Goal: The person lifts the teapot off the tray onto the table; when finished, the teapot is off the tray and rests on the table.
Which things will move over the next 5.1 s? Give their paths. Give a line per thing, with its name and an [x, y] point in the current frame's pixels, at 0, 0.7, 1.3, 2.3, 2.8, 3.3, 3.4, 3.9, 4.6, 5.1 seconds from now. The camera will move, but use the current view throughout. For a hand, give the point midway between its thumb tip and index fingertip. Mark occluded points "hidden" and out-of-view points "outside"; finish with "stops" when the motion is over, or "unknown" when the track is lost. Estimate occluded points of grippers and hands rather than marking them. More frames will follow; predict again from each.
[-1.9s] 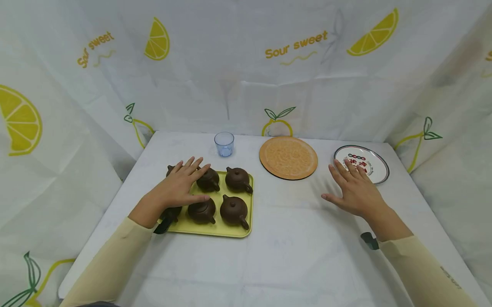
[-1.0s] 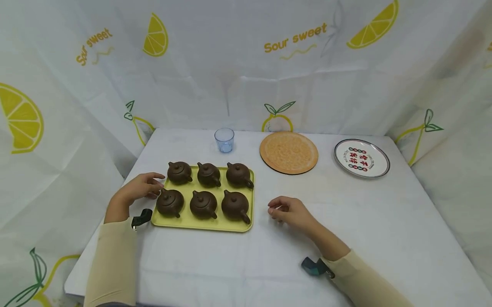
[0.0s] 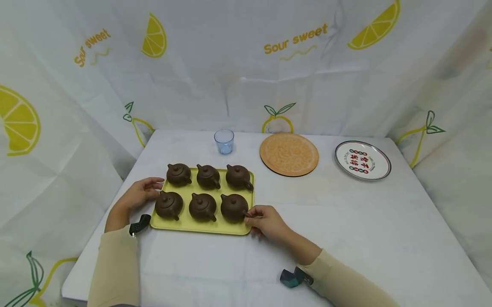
brown clay teapot: [234, 208] [234, 208] [248, 203] [274, 185] stops
right hand: [251, 222] [251, 218] [267, 214] [292, 194] [291, 194] [289, 188] [282, 189] [254, 188] [248, 190] [248, 192]

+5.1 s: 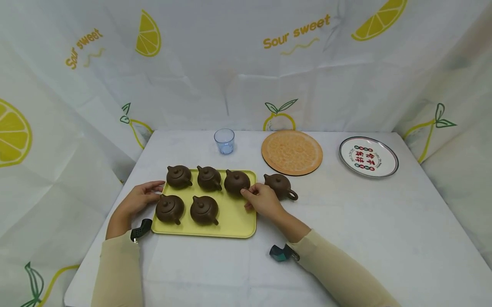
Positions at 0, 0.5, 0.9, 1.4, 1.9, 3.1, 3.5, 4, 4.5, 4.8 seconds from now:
brown clay teapot: [237, 182] [249, 178] [275, 170] [303, 175] [318, 182] [318, 187] stops
right hand: [250, 194] [267, 187] [295, 179] [325, 184] [339, 191] [336, 194] [340, 190] [298, 179] [234, 187] [221, 188]

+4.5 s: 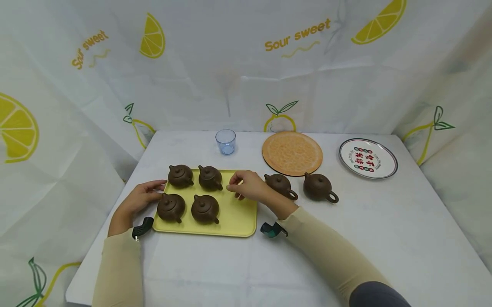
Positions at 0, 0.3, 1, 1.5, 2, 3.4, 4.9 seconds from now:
brown clay teapot: [210, 177] [209, 177] [209, 179] [212, 180] [223, 175] [316, 170] [354, 188]
right hand: [235, 187] [222, 187] [222, 185] [227, 183] [240, 179] [337, 176] [373, 195]

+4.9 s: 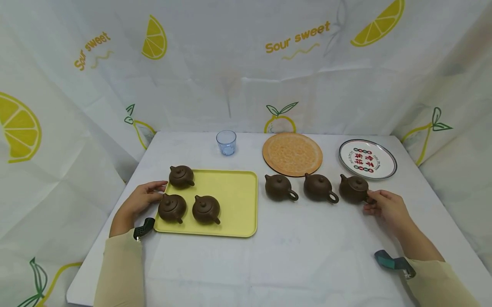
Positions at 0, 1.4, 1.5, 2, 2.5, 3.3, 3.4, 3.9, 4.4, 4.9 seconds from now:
brown clay teapot: [206, 209] [206, 209] [206, 209] [206, 209] [206, 209] [205, 208] [205, 207] [203, 208] [204, 211] [222, 201]
right hand: [373, 196] [379, 198] [382, 197] [340, 189] [254, 217] [222, 220] [222, 218] [217, 211] [220, 210] [241, 204]

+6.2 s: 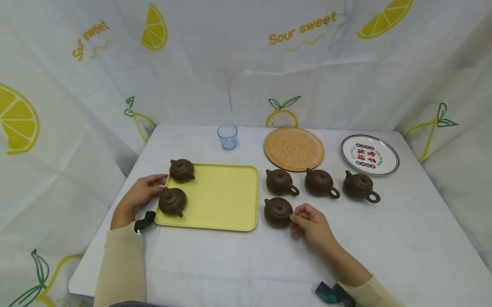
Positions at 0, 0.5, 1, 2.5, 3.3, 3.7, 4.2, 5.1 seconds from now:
brown clay teapot: [172, 200] [172, 200] [172, 200] [172, 200] [170, 202] [170, 203] [182, 198] [226, 191]
right hand: [298, 218] [298, 219] [298, 218] [203, 209] [184, 207] [185, 205] [198, 200] [244, 193]

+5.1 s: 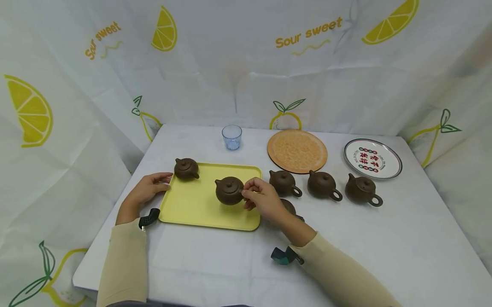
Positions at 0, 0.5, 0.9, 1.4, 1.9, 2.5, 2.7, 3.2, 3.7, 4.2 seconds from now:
brown clay teapot: [230, 190] [253, 188] [278, 188] [307, 198] [325, 211] [327, 216] stops
right hand: [248, 192] [275, 191] [300, 193] [331, 204] [348, 217] [351, 221] [351, 223] [351, 224] [354, 220] [329, 199]

